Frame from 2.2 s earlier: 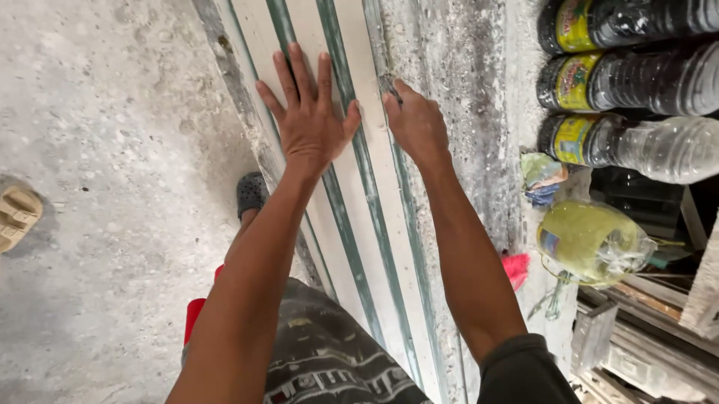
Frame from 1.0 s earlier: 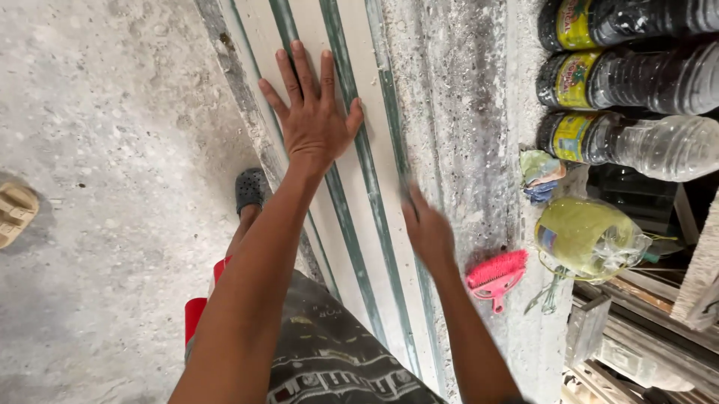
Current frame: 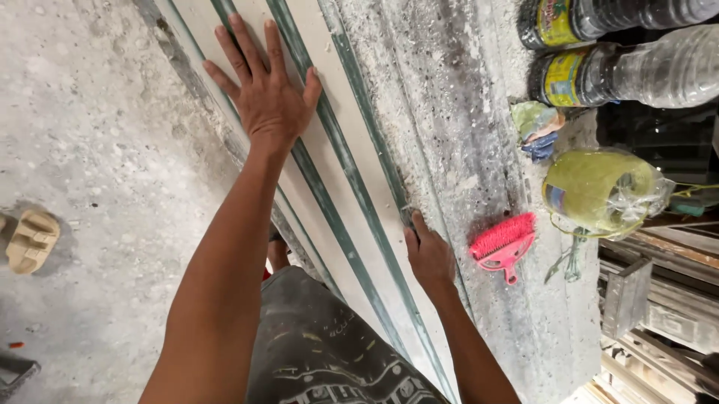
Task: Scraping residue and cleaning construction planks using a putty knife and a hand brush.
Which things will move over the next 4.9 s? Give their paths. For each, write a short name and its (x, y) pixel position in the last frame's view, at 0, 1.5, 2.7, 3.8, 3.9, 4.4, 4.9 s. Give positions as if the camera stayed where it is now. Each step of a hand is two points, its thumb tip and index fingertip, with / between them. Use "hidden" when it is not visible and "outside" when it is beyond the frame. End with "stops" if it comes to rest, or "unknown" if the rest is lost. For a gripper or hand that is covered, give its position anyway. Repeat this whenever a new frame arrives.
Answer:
putty knife with plaster-caked red handle: (410, 220) outside outside (366, 69) outside (335, 28) (323, 0)
left hand: (314, 66)/(270, 19) outside outside outside outside outside outside
right hand: (407, 225)/(414, 204) outside (329, 4)/outside (358, 67)/(364, 61) outside (334, 31)/(349, 19) (320, 6)/outside

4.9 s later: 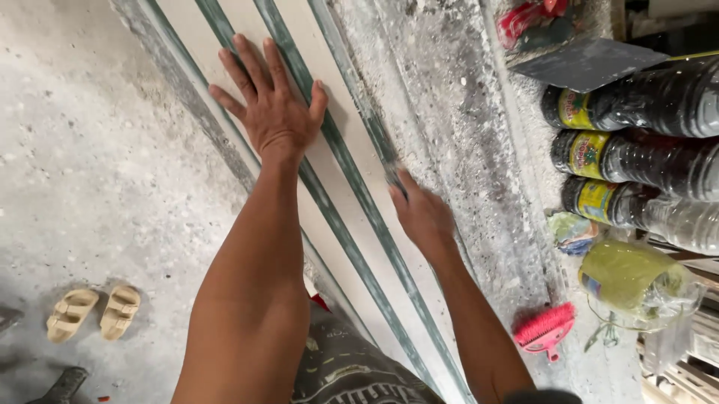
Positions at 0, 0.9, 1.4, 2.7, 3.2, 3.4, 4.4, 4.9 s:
putty knife with plaster-caked red handle: (394, 178) (392, 169) (383, 163) (334, 5) outside (355, 55) outside outside
left hand: (317, 76)/(263, 33) (319, 83)/(268, 37) (318, 77)/(269, 34) outside outside outside stops
right hand: (394, 188)/(400, 167) (386, 177)/(396, 161) (372, 159)/(389, 147) (334, 19)/(341, 23) outside (346, 61)/(360, 50) outside outside

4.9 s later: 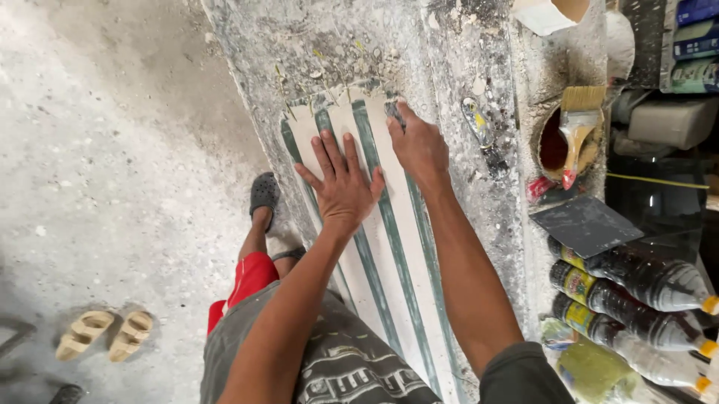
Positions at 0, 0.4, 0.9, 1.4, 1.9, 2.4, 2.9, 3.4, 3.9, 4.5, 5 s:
putty knife with plaster-caked red handle: (395, 112) (396, 108) (393, 111) (396, 99) (397, 93) (402, 99) (410, 157) (405, 153) (399, 127) (404, 139) (420, 100)
right hand: (386, 128)/(395, 112) (387, 121)/(396, 106) (389, 118)/(397, 104) (392, 111)/(401, 99) (391, 102)/(398, 91) (396, 113)/(406, 102) (406, 171)/(414, 157) (404, 162)/(411, 150) (397, 145)/(404, 132) (402, 150)/(407, 134) (421, 99)/(408, 108)

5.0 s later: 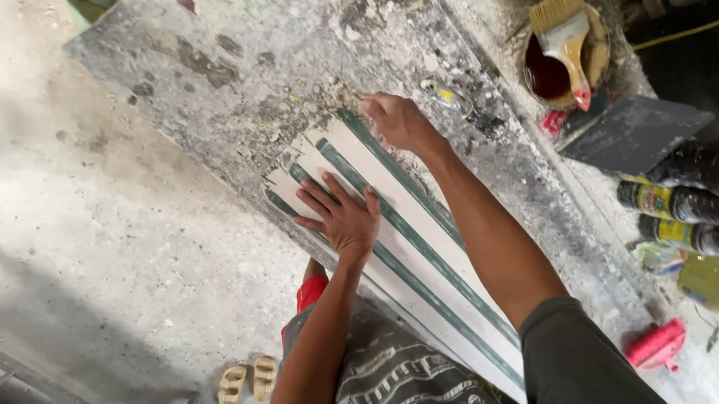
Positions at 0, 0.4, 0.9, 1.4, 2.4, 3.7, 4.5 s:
putty knife with plaster-caked red handle: (368, 112) (461, 228) (478, 248) (474, 274) (369, 130) (342, 83) (349, 99)
long white plank with green stripes: (461, 325) (461, 325) (530, 363) (530, 377) (455, 316) stops
left hand: (366, 188)/(324, 172) (368, 187)/(325, 172) (371, 190)/(329, 176) (355, 206)/(317, 192) (354, 212)/(309, 195) (339, 214)/(300, 198) (281, 181)/(279, 181)
right hand: (365, 114)/(364, 122) (465, 234)/(458, 226) (468, 244)/(477, 243) (468, 265)/(475, 269) (375, 144)/(372, 122) (349, 102)/(347, 85) (357, 129)/(355, 103)

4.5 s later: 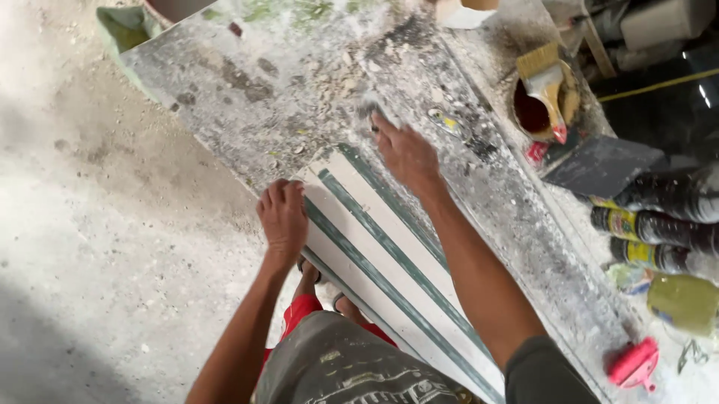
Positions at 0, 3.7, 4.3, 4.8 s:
putty knife with plaster-caked red handle: (372, 116) (491, 352) (479, 292) (369, 254)
right hand: (378, 141)/(375, 120) (481, 366)/(492, 361) (487, 316)/(466, 308) (446, 222)/(444, 210)

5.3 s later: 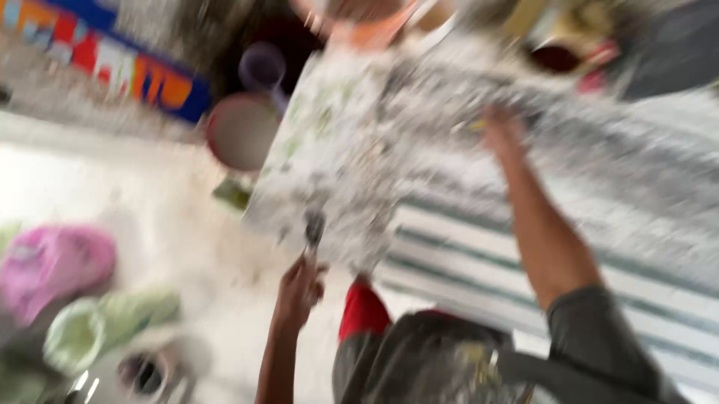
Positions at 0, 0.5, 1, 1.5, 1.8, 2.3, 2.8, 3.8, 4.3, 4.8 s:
putty knife with plaster-caked red handle: (311, 245) (282, 256) (274, 248) (282, 256) (285, 249) (282, 252) (335, 203) (393, 214) (411, 228) (340, 194)
putty knife with yellow handle: (494, 121) (308, 267) (310, 242) (319, 250) (312, 253) (325, 227) (377, 234) (432, 220) (450, 210) (420, 238)
left hand: (303, 278)/(307, 275) (274, 259)/(282, 262) (266, 256)/(276, 268) (273, 256)/(283, 263) (275, 256)/(284, 259) (273, 270)/(275, 257) (323, 230)/(322, 209) (379, 244)/(380, 236) (394, 252)/(397, 238) (337, 225)/(333, 210)
right hand: (470, 128)/(484, 124) (319, 274)/(317, 253) (319, 260)/(312, 245) (324, 266)/(321, 245) (320, 272)/(324, 254) (330, 245)/(335, 243) (369, 241)/(369, 238) (431, 248)/(439, 234) (443, 231)/(452, 207) (430, 255)/(425, 238)

